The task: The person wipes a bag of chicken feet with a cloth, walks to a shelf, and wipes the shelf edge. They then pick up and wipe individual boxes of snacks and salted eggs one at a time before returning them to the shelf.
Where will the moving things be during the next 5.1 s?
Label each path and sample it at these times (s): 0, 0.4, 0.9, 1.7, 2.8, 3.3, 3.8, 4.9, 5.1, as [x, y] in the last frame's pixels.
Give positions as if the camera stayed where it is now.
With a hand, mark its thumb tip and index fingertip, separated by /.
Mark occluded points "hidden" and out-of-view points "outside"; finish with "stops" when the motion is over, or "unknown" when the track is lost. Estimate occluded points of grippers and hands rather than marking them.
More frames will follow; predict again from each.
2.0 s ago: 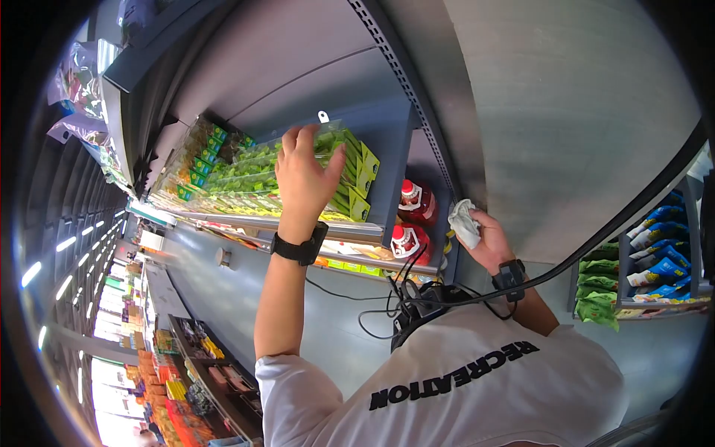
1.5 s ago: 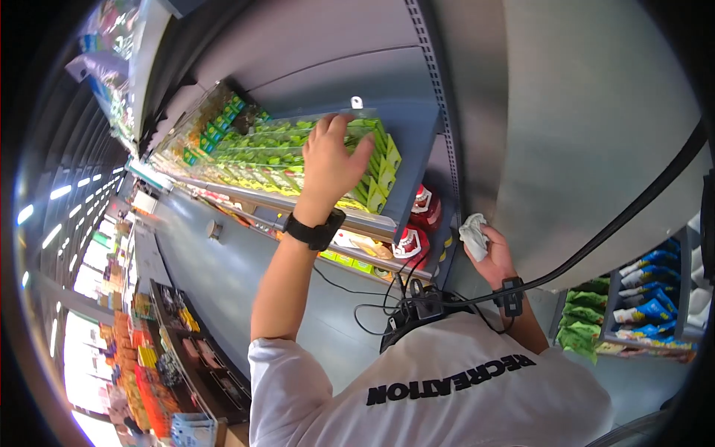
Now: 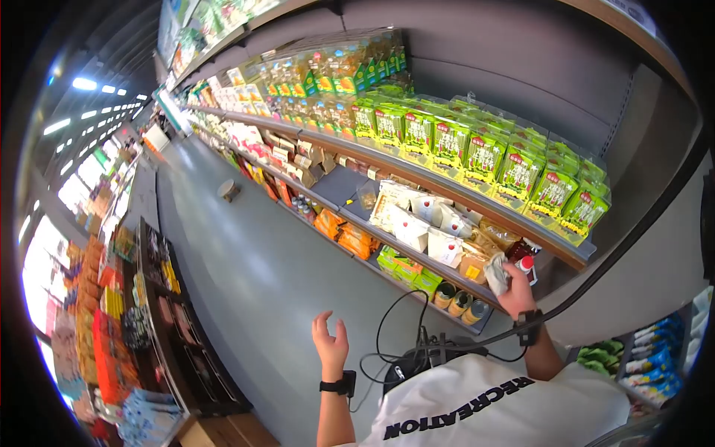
white cleaning cloth: [496, 274] [466, 210] [459, 202] [446, 212] [328, 137] [292, 154] [304, 167] [399, 213] [422, 237]
lime-green box of snack packets: [418, 132] [418, 132] [418, 132] [419, 133] [313, 164] [299, 187] [305, 178] [332, 153] [367, 139]
left hand: [337, 320]/[330, 312] [349, 194]/[347, 172] [428, 127]/[428, 102] [411, 135]/[422, 113] [286, 147]/[304, 144] [273, 170]/[289, 168] [278, 165]/[294, 164] [300, 149]/[303, 129] [334, 138]/[336, 107]
right hand: [499, 270]/[495, 264] [476, 205]/[470, 200] [471, 198]/[469, 193] [457, 210]/[459, 205] [333, 132]/[335, 128] [294, 152]/[297, 147] [300, 168]/[303, 164] [396, 217]/[400, 216] [422, 232]/[425, 232]

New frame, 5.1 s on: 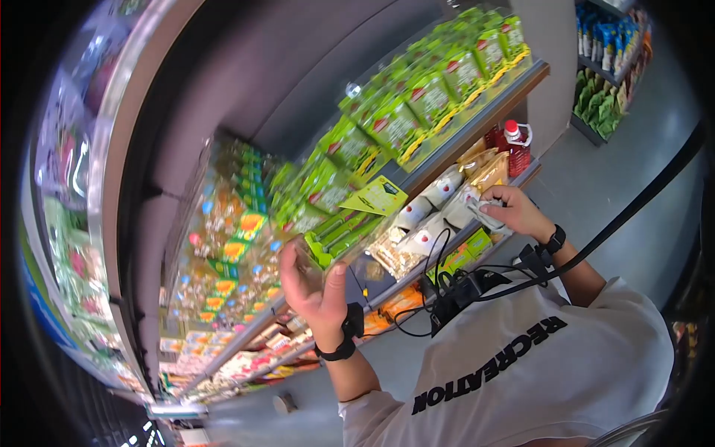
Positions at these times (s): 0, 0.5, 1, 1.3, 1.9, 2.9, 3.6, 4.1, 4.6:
white cleaning cloth: [487, 211] [525, 171] [527, 160] [529, 158] [531, 162] [495, 199] [442, 238] [318, 337] [308, 363]
lime-green box of snack packets: [352, 223] [355, 162] [355, 151] [353, 156] [366, 162] stops
lime-green box of snack packets: [330, 189] hidden hidden hidden hidden hidden [317, 320] [339, 376] [361, 361]
left hand: [338, 265]/[290, 242] [347, 174]/[319, 145] [358, 148]/[337, 116] [349, 150]/[328, 118] [363, 146]/[352, 121] [346, 196]/[312, 176] [273, 360]/[276, 332] [315, 383]/[326, 364] [323, 372]/[324, 354]
right hand: [483, 209]/[482, 207] [520, 163]/[519, 161] [524, 153]/[523, 152] [525, 153]/[524, 152] [529, 156]/[528, 155] [488, 197]/[485, 196] [434, 233]/[433, 230] [320, 337]/[312, 329] [314, 364]/[306, 359]

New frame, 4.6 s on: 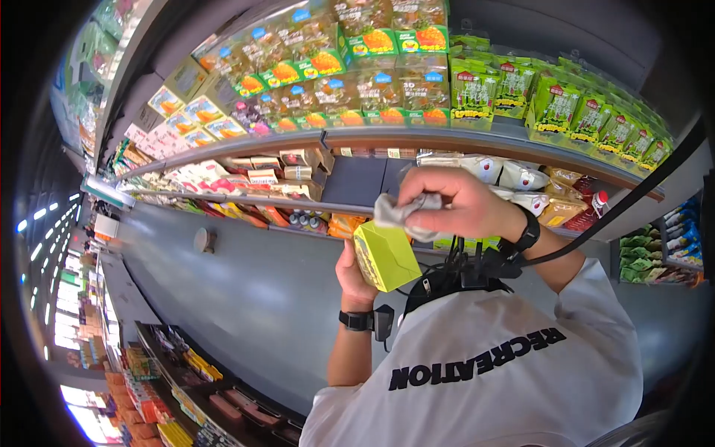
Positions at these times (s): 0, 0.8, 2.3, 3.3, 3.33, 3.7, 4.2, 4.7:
white cleaning cloth: [404, 215] [452, 207] [567, 267] [556, 256] [556, 256] [552, 254] stops
lime-green box of snack packets: [384, 256] [379, 229] [532, 93] [554, 97] [553, 96] [569, 101] stops
left hand: [349, 239]/[367, 220] [338, 222]/[359, 206] [523, 96]/[528, 55] [561, 95]/[580, 61] [562, 94]/[581, 61] [582, 95]/[604, 69] [580, 92]/[602, 71] [583, 85]/[605, 65]
right hand: [415, 222]/[406, 208] [457, 220]/[450, 209] [570, 262]/[569, 259] [559, 248]/[556, 246] [560, 247]/[556, 245] [555, 246]/[553, 245] [553, 244]/[551, 243] [551, 242]/[549, 241]

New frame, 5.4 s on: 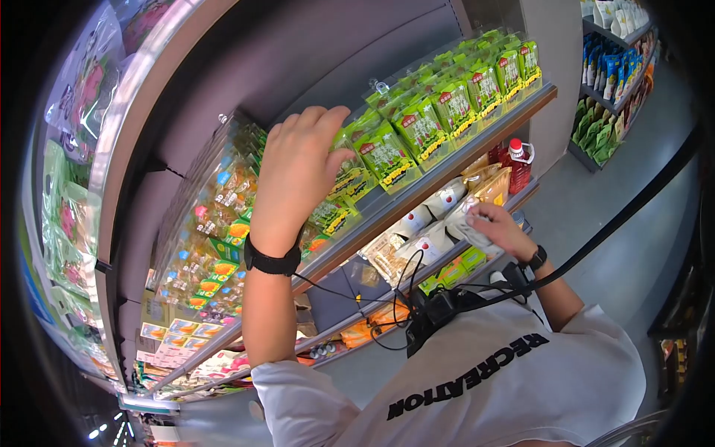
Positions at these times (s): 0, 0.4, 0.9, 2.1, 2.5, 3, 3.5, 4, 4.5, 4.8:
white cleaning cloth: [470, 227] [413, 201] [422, 184] [464, 183] [505, 149] [509, 153] [504, 157] [503, 163] [481, 188] [442, 216]
left hand: [346, 151]/[344, 114] [348, 158]/[345, 120] [349, 159]/[346, 122] [381, 146]/[350, 119] [377, 131]/[350, 112] [369, 117]/[344, 120] [363, 117]/[338, 118] [235, 148]/[203, 143] [240, 197]/[219, 161] [221, 215]/[193, 192]
right hand: [469, 221]/[466, 219] [399, 183]/[389, 181] [407, 169]/[397, 164] [462, 164]/[457, 165] [496, 136]/[490, 139] [500, 140]/[495, 141] [494, 141]/[489, 142] [492, 146]/[487, 147] [471, 177]/[466, 177] [446, 204]/[443, 205]

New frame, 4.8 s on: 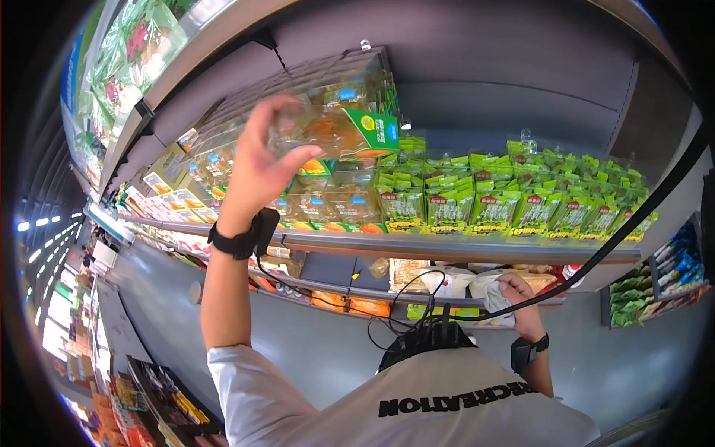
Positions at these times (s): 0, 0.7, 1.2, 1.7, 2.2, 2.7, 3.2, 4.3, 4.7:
white cleaning cloth: [490, 291] [321, 283] [290, 303] [299, 296] [413, 302] [449, 325] [449, 322] stops
clear and green pineapple candy box: [335, 132] [290, 308] [300, 299] [307, 296] [268, 248] [332, 128] [345, 133] [349, 146] [354, 146]
left hand: [316, 154]/[302, 109] [268, 300]/[288, 290] [264, 304]/[284, 287] [268, 300]/[288, 288] [227, 276]/[204, 223] [319, 137]/[324, 78] [334, 126]/[340, 86] [339, 126]/[344, 101] [346, 132]/[356, 108]
right hand: [502, 284]/[498, 282] [323, 283]/[321, 267] [295, 315]/[292, 305] [305, 305]/[303, 292] [415, 304]/[414, 298] [450, 320]/[449, 316] [455, 316]/[456, 314] stops

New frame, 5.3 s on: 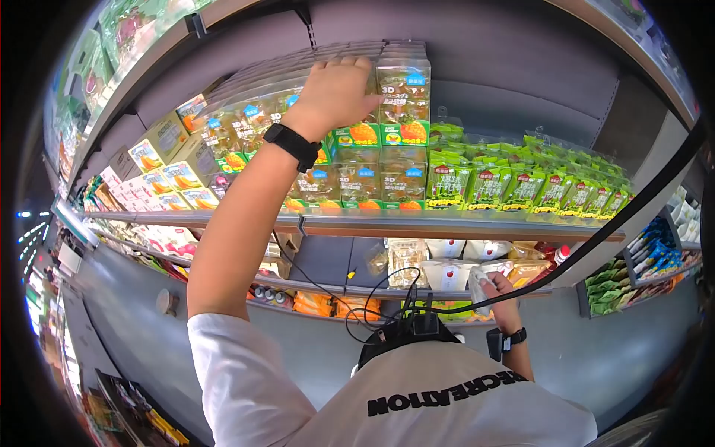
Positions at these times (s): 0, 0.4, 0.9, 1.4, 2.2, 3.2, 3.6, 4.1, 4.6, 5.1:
white cleaning cloth: [480, 289] [479, 293] [481, 294] [476, 292] [469, 281] [395, 215] [371, 268] [480, 280] [493, 289] [500, 292]
clear and green pineapple candy box: [356, 121] [354, 116] [351, 111] [353, 114] [367, 82] [331, 244] [325, 266] [331, 167] [420, 110] [409, 109]
left hand: [377, 96]/[361, 70] [364, 98]/[365, 59] [364, 96]/[367, 60] [373, 99]/[371, 66] [353, 79]/[354, 36] [298, 241]/[315, 223] [286, 267]/[299, 248] [273, 177]/[235, 131] [395, 86]/[396, 44] [394, 81]/[398, 45]
right hand: [484, 281]/[482, 281] [478, 285]/[479, 284] [480, 286]/[480, 286] [475, 284]/[474, 286] [471, 273]/[469, 273] [403, 219]/[398, 206] [372, 280]/[374, 267] [484, 277]/[482, 274] [494, 285]/[491, 282] [501, 285]/[498, 282]

